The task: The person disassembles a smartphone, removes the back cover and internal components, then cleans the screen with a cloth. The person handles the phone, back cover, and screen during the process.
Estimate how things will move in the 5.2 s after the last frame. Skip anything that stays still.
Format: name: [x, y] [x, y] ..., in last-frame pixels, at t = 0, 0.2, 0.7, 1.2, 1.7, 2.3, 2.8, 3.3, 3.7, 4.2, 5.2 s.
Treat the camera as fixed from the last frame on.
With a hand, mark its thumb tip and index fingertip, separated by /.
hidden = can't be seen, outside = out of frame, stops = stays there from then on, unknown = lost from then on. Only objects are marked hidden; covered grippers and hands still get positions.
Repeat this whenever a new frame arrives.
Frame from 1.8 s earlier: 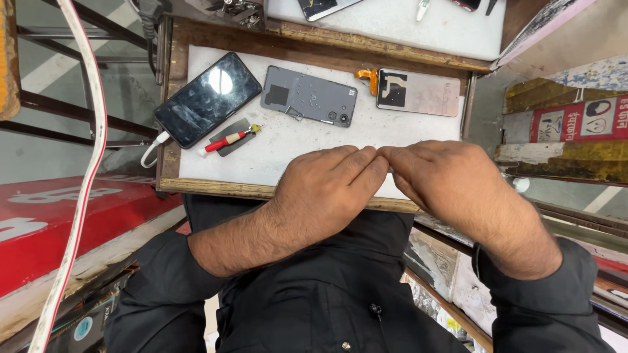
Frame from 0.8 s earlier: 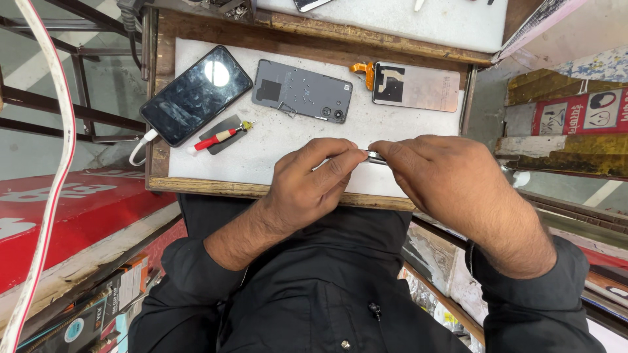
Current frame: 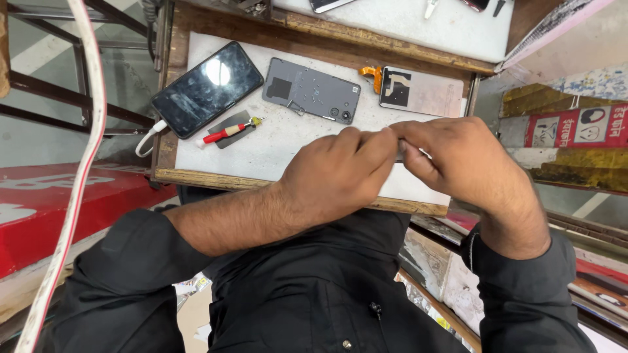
smartphone body with battery and circuit board: [399, 155] [397, 156] [391, 158] [396, 163] [398, 159] [410, 164] [412, 167] [405, 170] [390, 168] [395, 166] [356, 174]
silver phone mid-frame: [392, 148] [392, 147] [392, 146] [401, 150] [399, 139] [413, 150] [390, 152] [406, 162] [386, 158] [395, 154] [356, 166]
left hand: [373, 154]/[379, 139] [379, 160]/[379, 149] [373, 154]/[379, 141] [376, 159]/[391, 144] [385, 151]/[396, 128] [386, 160]/[405, 143] [397, 166]/[411, 146] [383, 164]/[394, 149] [366, 170]/[369, 160] [371, 166]/[379, 156] [227, 17]/[210, 15]
right hand: [404, 151]/[397, 133] [408, 153]/[405, 135] [416, 159]/[407, 140] [419, 165]/[407, 144] [410, 151]/[399, 132] [433, 141]/[417, 149] [431, 145]/[414, 153] [433, 151]/[415, 161] [435, 145]/[416, 159] [435, 143]/[418, 157] [426, 158]/[410, 173]

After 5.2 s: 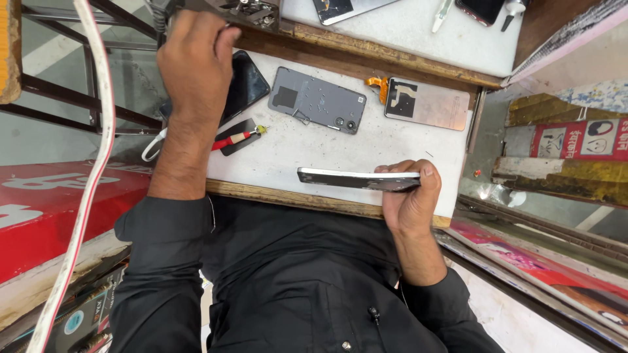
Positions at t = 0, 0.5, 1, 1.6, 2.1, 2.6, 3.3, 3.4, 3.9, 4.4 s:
smartphone body with battery and circuit board: [359, 181] [354, 177] [319, 140] [322, 127] [326, 128] [331, 133] [340, 141] [342, 143] [331, 142] [338, 149]
silver phone mid-frame: [359, 174] [354, 166] [323, 135] [340, 128] [348, 128] [355, 133] [365, 146] [366, 148] [349, 156] [345, 133]
left hand: [239, 28]/[222, 26] [232, 19]/[216, 18] [339, 167]/[306, 122] [343, 168]/[303, 103] [348, 169]/[303, 106] [347, 177]/[309, 110] [350, 184]/[314, 115] [350, 184]/[315, 115] [321, 174]/[310, 115] [315, 165]/[325, 122]
right hand: [428, 168]/[413, 182] [424, 164]/[410, 175] [380, 177]/[363, 173] [349, 159]/[349, 129] [351, 159]/[353, 125] [358, 149]/[355, 130] [375, 136]/[369, 120] [379, 134]/[370, 123] [376, 141]/[364, 135] [384, 160]/[371, 143]

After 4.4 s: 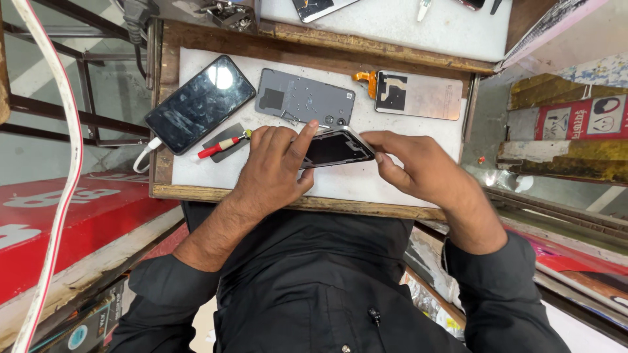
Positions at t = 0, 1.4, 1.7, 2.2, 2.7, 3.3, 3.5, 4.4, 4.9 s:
smartphone body with battery and circuit board: [330, 149] [336, 171] [330, 174] [331, 173] [318, 168] [318, 178] [328, 163] [365, 145] [358, 144]
silver phone mid-frame: [336, 132] [336, 162] [330, 168] [331, 167] [316, 161] [318, 175] [337, 173] [385, 154] [365, 149]
black motherboard cover with graphite flap: hidden hidden hidden hidden hidden hidden [355, 147] [373, 125] [373, 117]
left hand: [309, 166]/[314, 123] [322, 170]/[356, 154] [296, 172]/[318, 150] [296, 169]/[321, 156] [303, 174]/[292, 140] [293, 184]/[292, 167] [292, 192]/[292, 182] [356, 205]/[363, 191] [326, 199]/[334, 171]
right hand: [377, 158]/[362, 141] [396, 174]/[374, 158] [383, 184]/[357, 167] [363, 181]/[355, 166] [345, 176]/[339, 161] [343, 178]/[334, 162] [405, 139]/[398, 104] [410, 113]/[386, 90] [388, 114]/[392, 86]

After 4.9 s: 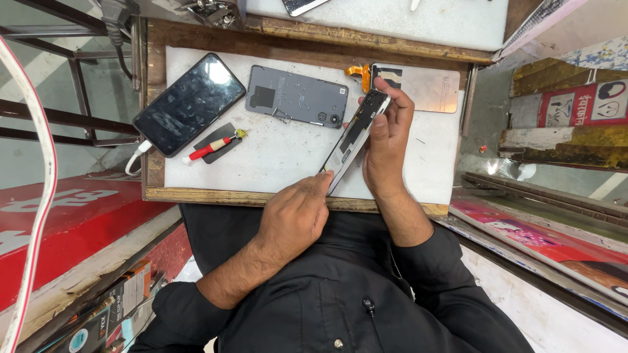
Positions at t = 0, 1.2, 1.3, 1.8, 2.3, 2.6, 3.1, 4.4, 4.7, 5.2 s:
smartphone body with battery and circuit board: [352, 142] [355, 146] [353, 147] [341, 150] [347, 146] [349, 144] [351, 140] [359, 116] [361, 147] [368, 155]
silver phone mid-frame: [359, 147] [360, 149] [358, 149] [343, 150] [349, 144] [351, 143] [353, 138] [361, 112] [360, 116] [379, 167]
black motherboard cover with graphite flap: [367, 114] [370, 123] [369, 124] hidden hidden hidden hidden hidden hidden [379, 135]
left hand: [321, 198]/[328, 170] [317, 195]/[319, 173] [315, 195]/[318, 172] [320, 191]/[324, 165] [327, 187]/[326, 161] [329, 185]/[330, 162] [332, 183]/[331, 150] [347, 157]/[354, 119] [347, 164]/[353, 124] [352, 168]/[341, 119]
right hand: [382, 111]/[386, 81] [322, 186]/[387, 118] [322, 186]/[386, 119] [312, 191]/[368, 126] [311, 189]/[370, 127] [314, 185]/[372, 124] [305, 194]/[363, 136] [306, 205]/[359, 140] [313, 198]/[364, 135] [367, 174]/[397, 112]

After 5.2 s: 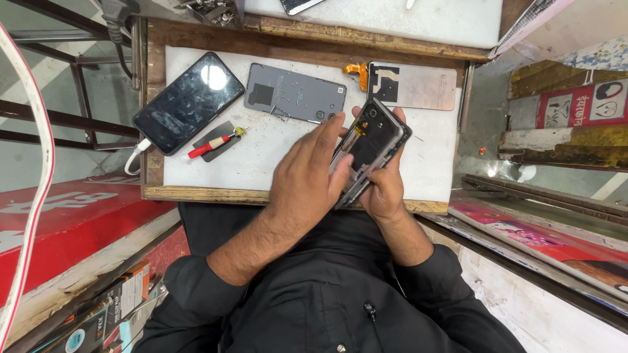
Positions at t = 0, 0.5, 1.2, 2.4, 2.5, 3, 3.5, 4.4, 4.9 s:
smartphone body with battery and circuit board: [367, 150] [366, 147] [363, 150] [330, 162] [330, 162] [326, 161] [321, 164] [317, 165] [329, 161]
silver phone mid-frame: [379, 163] [378, 160] [372, 163] [331, 147] [333, 145] [328, 139] stops
black motherboard cover with graphite flap: [378, 130] [378, 128] [374, 133] [354, 156] [354, 156] [340, 154] [334, 157] [351, 146] [360, 153]
left hand: [351, 163]/[339, 113] [351, 191]/[338, 140] [345, 198]/[344, 140] [291, 159]/[302, 132] [291, 157]/[298, 131] [288, 150]/[294, 137] [290, 149]/[294, 136] [290, 152]/[295, 136] [292, 145]/[296, 135]
right hand: [367, 171]/[396, 109] [411, 135]/[375, 103] [408, 145]/[391, 110] [417, 153]/[415, 143] [411, 159]/[409, 150] [329, 175]/[350, 162] [322, 169]/[352, 153] [328, 164]/[333, 159] [373, 159]/[373, 163]

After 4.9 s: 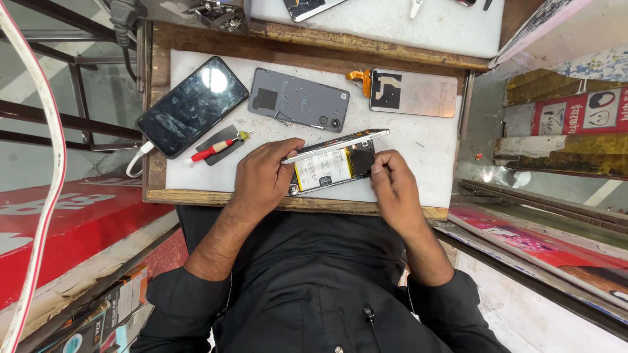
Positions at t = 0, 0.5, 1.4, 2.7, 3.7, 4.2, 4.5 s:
silver phone mid-frame: [336, 145] [336, 146] [341, 149] [338, 154] [337, 131] [334, 129] [316, 113]
black motherboard cover with graphite flap: [362, 160] [361, 161] [358, 159] [324, 80] stops
left hand: [296, 151]/[300, 141] [296, 153]/[299, 143] [289, 167]/[302, 146] [302, 150]/[303, 135] [294, 149]/[294, 127] [294, 148]/[292, 122] [276, 116]/[265, 82]
right hand: [376, 166]/[375, 170] [348, 180]/[376, 161] [356, 178]/[364, 152] [327, 65]/[335, 66] [403, 133]/[378, 158] [421, 132]/[409, 138] [390, 151]/[385, 144]

